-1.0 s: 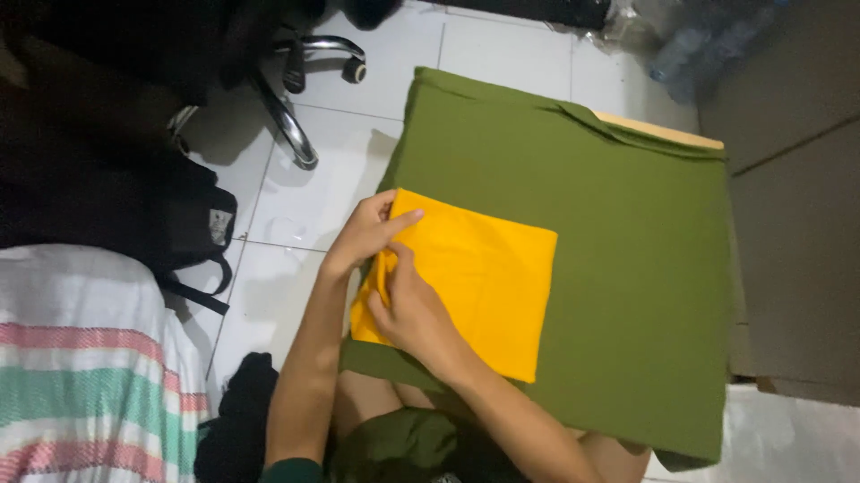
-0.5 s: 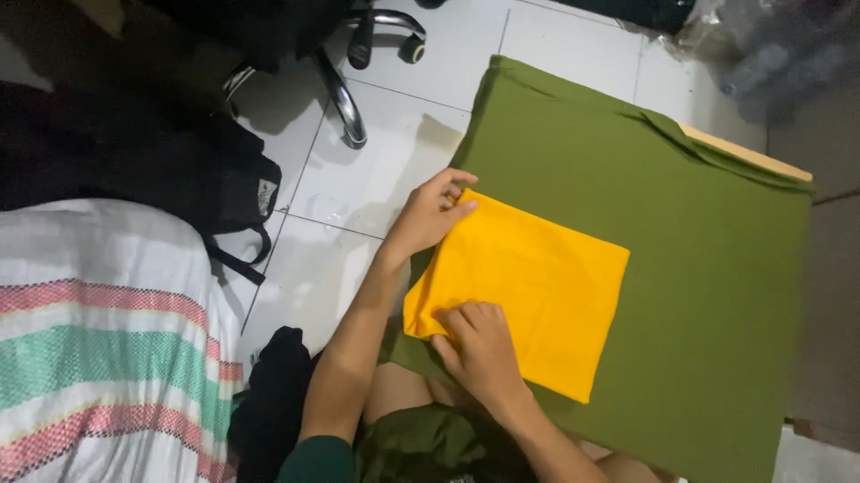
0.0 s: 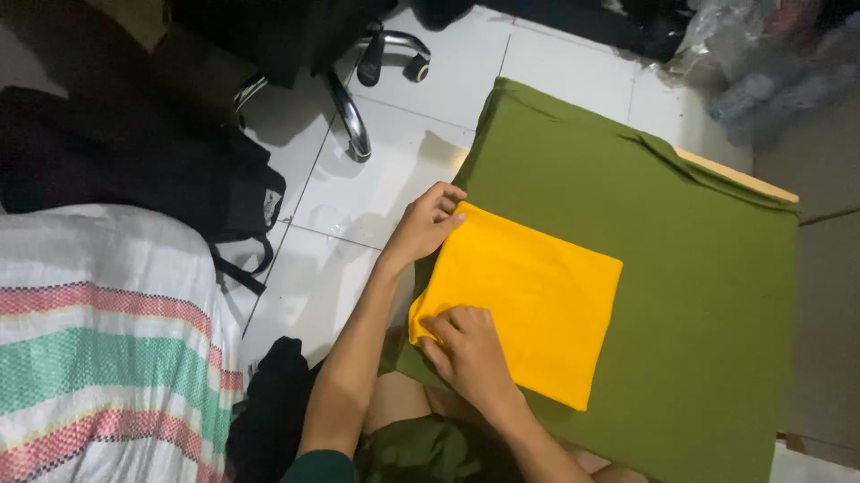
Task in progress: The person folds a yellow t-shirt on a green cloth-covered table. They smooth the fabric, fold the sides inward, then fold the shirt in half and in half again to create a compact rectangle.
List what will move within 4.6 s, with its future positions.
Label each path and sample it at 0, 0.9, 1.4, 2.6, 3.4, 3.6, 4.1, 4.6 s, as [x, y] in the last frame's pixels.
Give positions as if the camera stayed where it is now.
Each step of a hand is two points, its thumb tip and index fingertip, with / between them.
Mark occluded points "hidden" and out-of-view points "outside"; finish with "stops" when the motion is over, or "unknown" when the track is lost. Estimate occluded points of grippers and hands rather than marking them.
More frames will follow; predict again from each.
yellow t-shirt: [519, 303] [528, 306] [528, 306] [528, 306] [533, 307] [553, 314] [613, 352] [603, 347]
left hand: [462, 214]/[463, 202] [514, 312]/[493, 248] [513, 259]/[497, 220] [416, 319]/[427, 285] [474, 372]/[483, 346] [455, 351]/[472, 331] [574, 275]/[530, 234] [511, 351]/[478, 330]
right hand: [422, 338]/[424, 324] [570, 268]/[590, 237] [487, 331]/[497, 287] [544, 403]/[557, 354] [569, 393]/[569, 378] [619, 361]/[626, 348] [734, 323]/[722, 317] [652, 315]/[660, 317]

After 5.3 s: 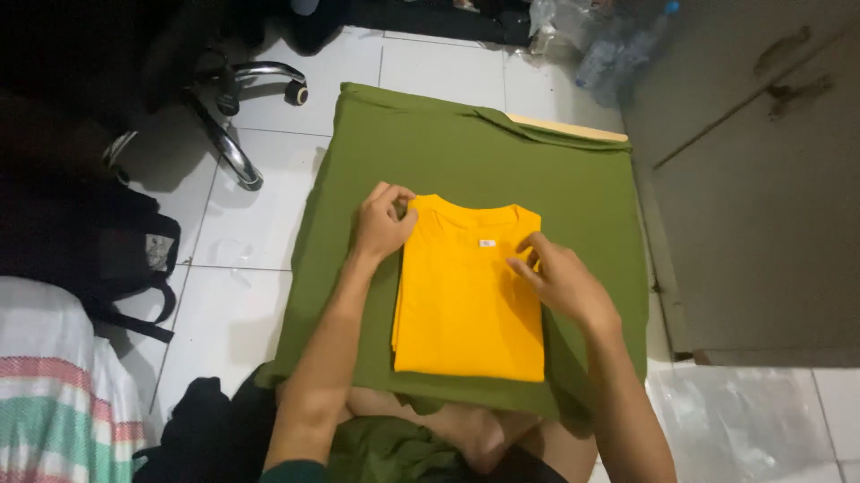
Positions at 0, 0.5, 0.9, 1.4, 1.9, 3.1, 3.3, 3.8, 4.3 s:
left hand: [411, 214]/[412, 200] [419, 210]/[413, 198] [422, 197]/[417, 195] [419, 202]/[416, 192] [418, 196]/[404, 194] [448, 250]/[448, 239] [463, 226]/[466, 218] stops
right hand: [513, 264]/[519, 251] [369, 367]/[392, 341] [355, 373]/[391, 349] [363, 357]/[397, 332] [388, 328]/[408, 316] [516, 265]/[521, 258] [493, 239]/[487, 235] [494, 242]/[485, 241] [487, 242]/[483, 248]

